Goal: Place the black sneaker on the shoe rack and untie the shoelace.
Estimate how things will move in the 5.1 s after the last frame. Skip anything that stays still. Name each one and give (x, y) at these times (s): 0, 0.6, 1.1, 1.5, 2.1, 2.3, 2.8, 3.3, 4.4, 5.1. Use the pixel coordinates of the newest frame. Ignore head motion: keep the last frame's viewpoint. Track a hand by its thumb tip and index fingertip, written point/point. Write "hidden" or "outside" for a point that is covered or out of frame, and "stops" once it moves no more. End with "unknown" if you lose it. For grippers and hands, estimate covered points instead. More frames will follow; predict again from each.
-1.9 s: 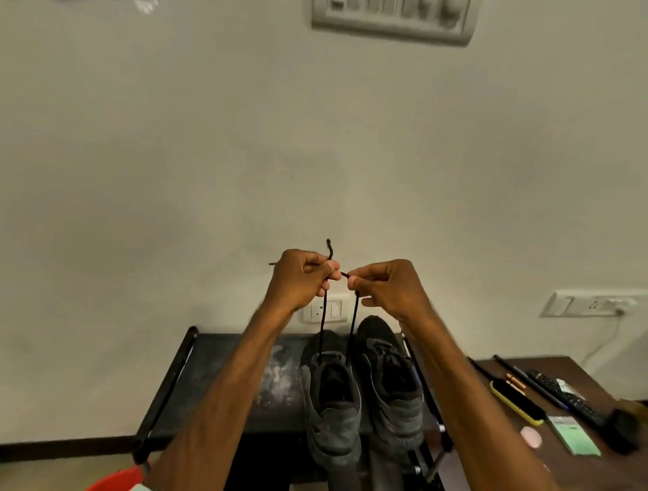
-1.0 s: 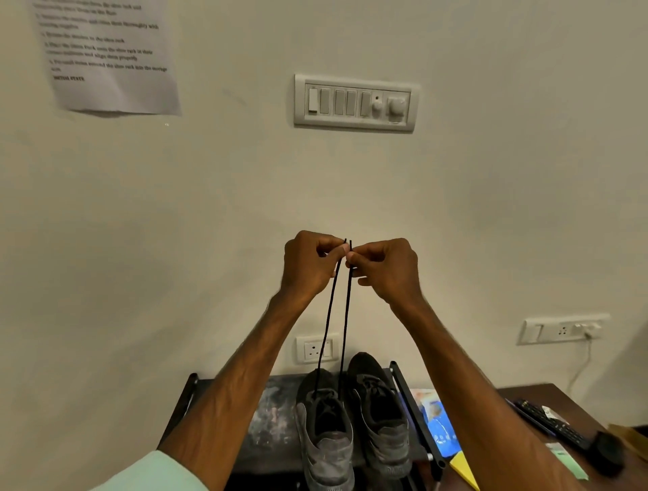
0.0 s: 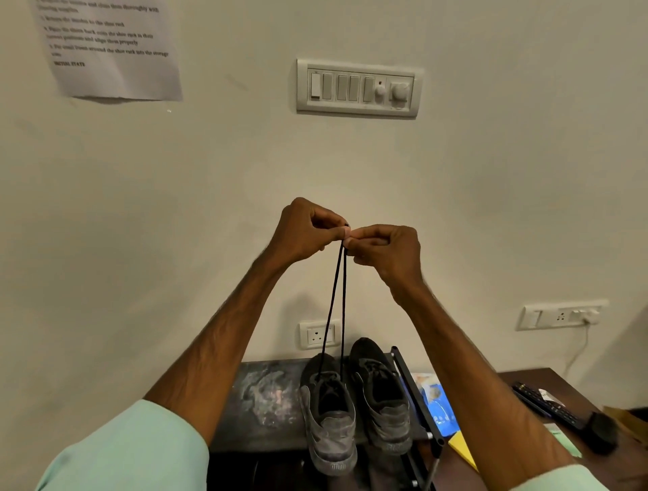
left hand: (347, 230)/(345, 226) (342, 227)/(341, 223) (321, 230)/(318, 231) (332, 225)/(329, 226) (344, 254)/(345, 251) (336, 297)/(338, 291) (325, 394)/(326, 394) (335, 395)/(332, 393) (348, 391)/(328, 336) (346, 375)/(344, 370)
right hand: (349, 241)/(352, 238) (340, 254)/(336, 252) (326, 358)/(318, 362) (330, 323)/(328, 319) (340, 308)/(319, 312) (334, 321)/(326, 325) (345, 330)/(346, 337) (344, 340)/(343, 339) (337, 364)/(336, 357) (347, 350)/(347, 342)

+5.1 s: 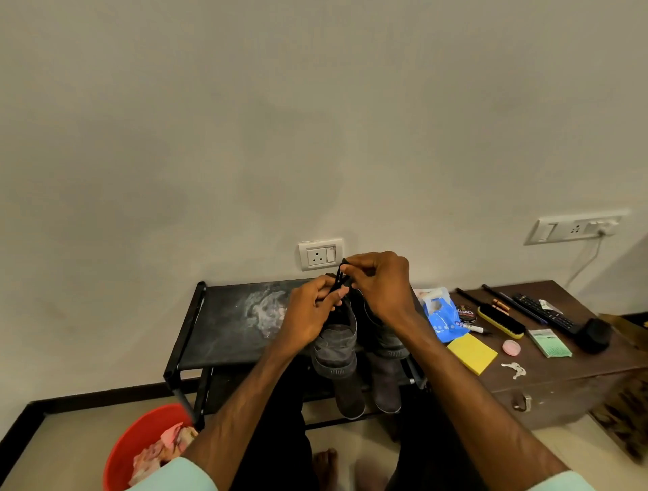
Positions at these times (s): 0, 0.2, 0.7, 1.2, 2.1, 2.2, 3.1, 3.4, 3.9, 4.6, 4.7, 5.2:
black sneaker: (385, 338) (385, 338) (385, 338) (385, 338) (385, 338) (385, 338) (385, 338) (385, 338) (385, 338) (385, 338) (385, 338) (364, 312)
left hand: (346, 289)/(344, 286) (347, 291)/(344, 289) (344, 290)/(343, 286) (318, 271)/(320, 307) (337, 318)/(320, 321) (338, 322)/(325, 320) (334, 313)/(320, 300) (335, 315)/(325, 309) (336, 321)/(321, 288) (328, 309)/(326, 307) (331, 309)/(327, 308) (339, 316)/(327, 303)
right hand: (346, 265)/(347, 257) (345, 267)/(344, 258) (340, 268)/(337, 259) (343, 267)/(341, 259) (345, 310)/(341, 304) (345, 314)/(339, 310) (341, 318)/(340, 320) (329, 305)/(330, 293) (340, 311)/(335, 308) (339, 308)/(334, 313) (336, 307)/(334, 313) (382, 305)/(380, 296)

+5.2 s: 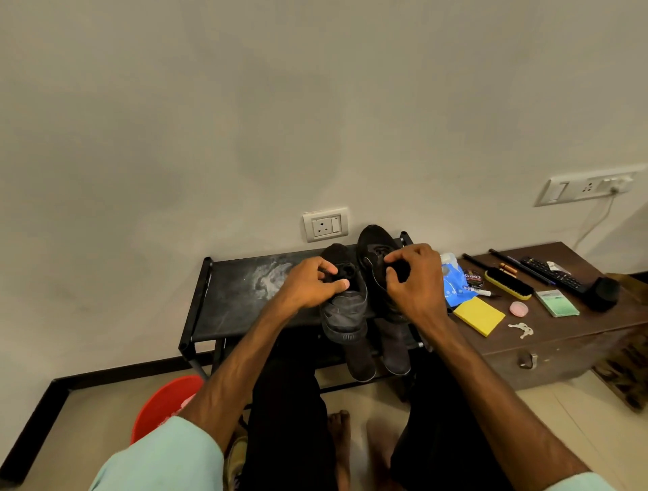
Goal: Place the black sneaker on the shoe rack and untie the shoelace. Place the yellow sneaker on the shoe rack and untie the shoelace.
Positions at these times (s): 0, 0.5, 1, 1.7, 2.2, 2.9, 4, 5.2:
black sneaker: (344, 296) (343, 290) (353, 282) (591, 365) (545, 459) (458, 455) outside hidden
black sneaker: (381, 268) (387, 270) (409, 272) outside outside (510, 469) outside hidden
left hand: (349, 283)/(335, 271) (361, 322)/(344, 308) (372, 311)/(353, 303) (590, 400)/(565, 368) outside/(543, 460) outside/(461, 476) (437, 342)/(423, 342) outside
right hand: (391, 270)/(389, 261) (385, 297)/(394, 283) (395, 293)/(410, 286) (630, 383)/outside outside/(617, 488) outside (452, 339)/(435, 338) outside/(240, 482)

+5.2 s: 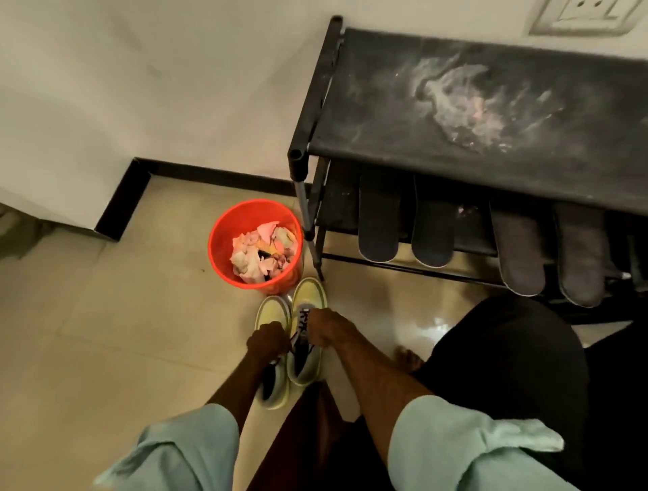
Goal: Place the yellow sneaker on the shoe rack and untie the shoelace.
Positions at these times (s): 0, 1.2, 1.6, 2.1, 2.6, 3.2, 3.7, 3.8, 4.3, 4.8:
yellow and grey sneaker: (271, 354) (267, 348) (254, 366) (48, 366) outside (625, 109) (556, 118) (551, 116) (607, 59) (584, 105)
yellow and grey sneaker: (306, 332) (303, 323) (295, 342) (191, 395) hidden outside outside outside outside outside
left hand: (286, 347)/(279, 340) (272, 384)/(261, 386) (256, 370)/(246, 359) outside unknown
right hand: (311, 340)/(312, 324) (295, 356)/(300, 346) (272, 344)/(284, 310) (81, 429)/(193, 303) unknown

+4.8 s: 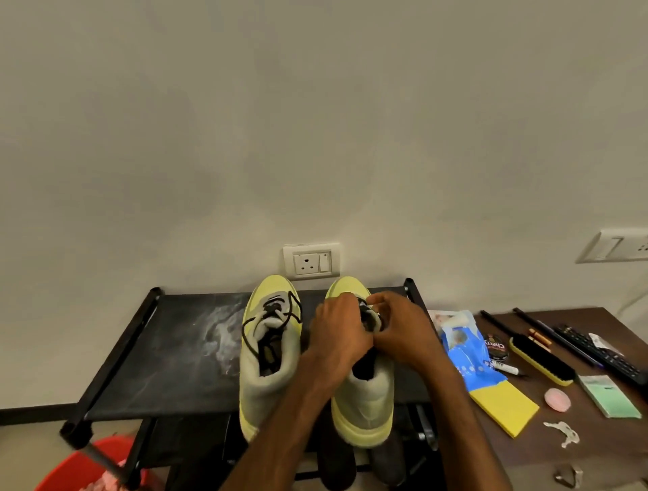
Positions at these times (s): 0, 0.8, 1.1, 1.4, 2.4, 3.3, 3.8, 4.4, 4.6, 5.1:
left hand: (361, 322)/(351, 308) (346, 321)/(347, 310) (359, 303)/(351, 283) (375, 308)/(376, 297) (358, 300)/(358, 299) (353, 321)/(346, 297) (354, 318)/(347, 301) (353, 306)/(347, 294) (351, 309)/(345, 293) (351, 311)/(344, 302)
right hand: (361, 334)/(368, 305) (375, 324)/(369, 311) (363, 316)/(362, 302) (379, 308)/(376, 306) (379, 307)/(368, 303) (375, 305)/(367, 308) (377, 304)/(362, 304) (372, 311)/(363, 309) (372, 304)/(367, 308) (359, 304)/(358, 307)

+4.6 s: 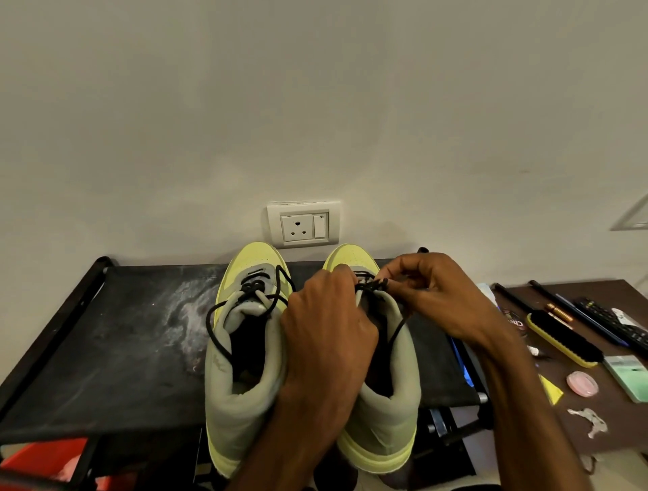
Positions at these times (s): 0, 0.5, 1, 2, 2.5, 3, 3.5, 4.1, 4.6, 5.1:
yellow and grey sneaker: (383, 358) (381, 360) (377, 359) (379, 360) (371, 366) (368, 364) (371, 365) (377, 366) (383, 365) (383, 361)
left hand: (359, 287)/(351, 265) (358, 290)/(349, 277) (356, 296)/(344, 283) (352, 303)/(344, 312) (355, 321)/(342, 320) (357, 318)/(336, 314) (345, 313)/(340, 283) (375, 297)/(355, 258) (374, 272)/(357, 264) (356, 268)/(350, 254)
right hand: (385, 280)/(377, 284) (368, 280)/(365, 283) (372, 275)/(365, 284) (379, 294)/(390, 264) (362, 327)/(367, 310) (372, 327)/(373, 331) (361, 292)/(355, 288) (380, 281)/(377, 281) (383, 266)/(378, 272) (386, 281)/(382, 277)

